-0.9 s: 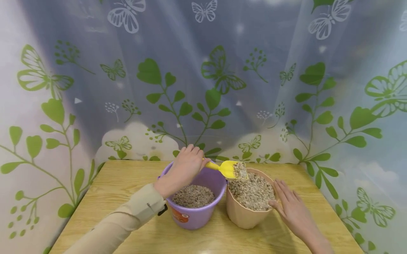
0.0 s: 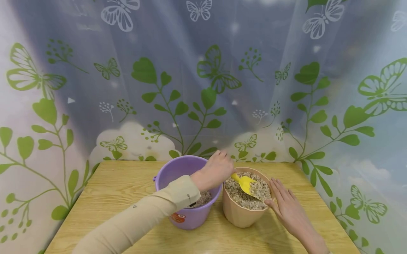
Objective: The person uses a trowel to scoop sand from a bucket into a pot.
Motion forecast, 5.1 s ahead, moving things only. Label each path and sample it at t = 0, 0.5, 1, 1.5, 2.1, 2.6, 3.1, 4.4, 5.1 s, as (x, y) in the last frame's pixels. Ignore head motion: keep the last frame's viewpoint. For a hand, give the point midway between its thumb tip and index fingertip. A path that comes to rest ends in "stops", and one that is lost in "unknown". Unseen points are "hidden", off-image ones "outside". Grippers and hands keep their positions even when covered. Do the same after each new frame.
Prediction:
yellow plastic trowel: (245, 183) (234, 177) (232, 165) (204, 158) (180, 173) (174, 183) (175, 189) (192, 188) (193, 185)
left hand: (230, 168) (222, 158) (216, 149) (183, 150) (164, 160) (168, 165) (173, 170) (180, 176) (174, 175)
right hand: (264, 187) (263, 186) (263, 187) (261, 184) (222, 180) (215, 182) stops

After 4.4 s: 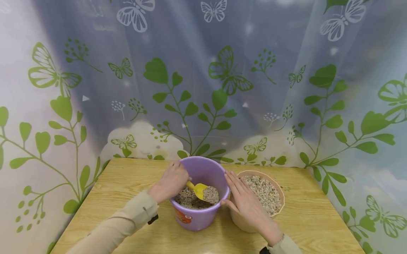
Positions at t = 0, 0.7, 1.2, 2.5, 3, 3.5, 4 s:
yellow plastic trowel: (200, 190) (201, 186) (192, 178) (203, 172) (230, 170) (250, 180) (251, 187)
left hand: (188, 177) (183, 176) (173, 172) (182, 164) (208, 161) (232, 166) (236, 173)
right hand: (223, 184) (223, 185) (223, 184) (268, 188) (273, 192) stops

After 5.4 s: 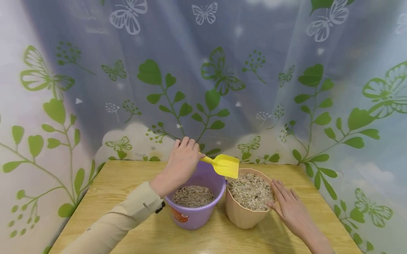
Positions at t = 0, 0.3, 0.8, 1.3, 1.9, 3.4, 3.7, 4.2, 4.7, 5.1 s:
yellow plastic trowel: (222, 164) (201, 166) (183, 185) (178, 190) (180, 190) (197, 189) (198, 185) (193, 182) (188, 184) (186, 181)
left hand: (200, 153) (181, 156) (174, 166) (179, 171) (176, 172) (182, 177) (179, 175) (173, 174) (168, 176) (165, 175)
right hand: (265, 189) (254, 187) (220, 185) (219, 185) (219, 184) (219, 185) (219, 184) (219, 184) (219, 185) (236, 180)

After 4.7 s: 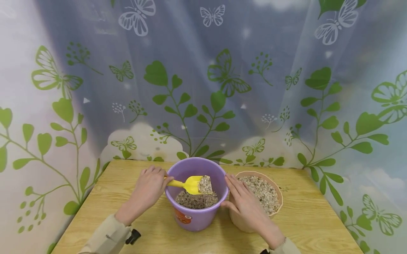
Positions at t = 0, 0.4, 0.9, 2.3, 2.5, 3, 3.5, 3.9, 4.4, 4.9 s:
yellow plastic trowel: (192, 185) (190, 182) (192, 178) (250, 181) (253, 186) (251, 187) (240, 185) (245, 172) (214, 169) (187, 178)
left hand: (172, 177) (169, 175) (171, 171) (232, 168) (237, 172) (236, 172) (229, 162) (225, 155) (193, 159) (172, 164)
right hand: (223, 187) (241, 183) (270, 187) (272, 190) (272, 191) (272, 191) (272, 190) (271, 190) (257, 185) (225, 181)

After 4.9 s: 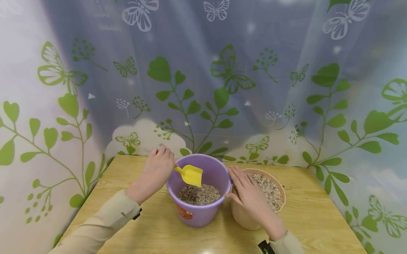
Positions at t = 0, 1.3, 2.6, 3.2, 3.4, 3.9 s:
yellow plastic trowel: (189, 174) (196, 186) (201, 181) (193, 178) (193, 179) (195, 177)
left hand: (174, 161) (190, 167) (182, 174) (173, 171) (174, 171) (176, 168)
right hand: (227, 179) (225, 180) (225, 180) (225, 180) (233, 179) (270, 183)

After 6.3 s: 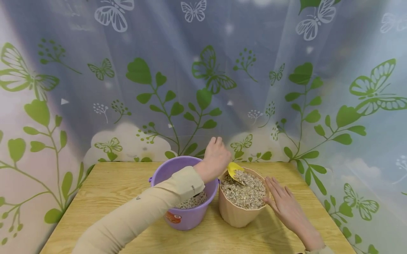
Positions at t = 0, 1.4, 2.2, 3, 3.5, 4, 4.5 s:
yellow plastic trowel: (234, 170) (185, 173) hidden (178, 187) (188, 190) (190, 192) (190, 185)
left hand: (220, 159) (165, 163) (171, 176) (172, 170) (181, 173) (175, 178) (170, 177)
right hand: (261, 185) (219, 181) (209, 181) stops

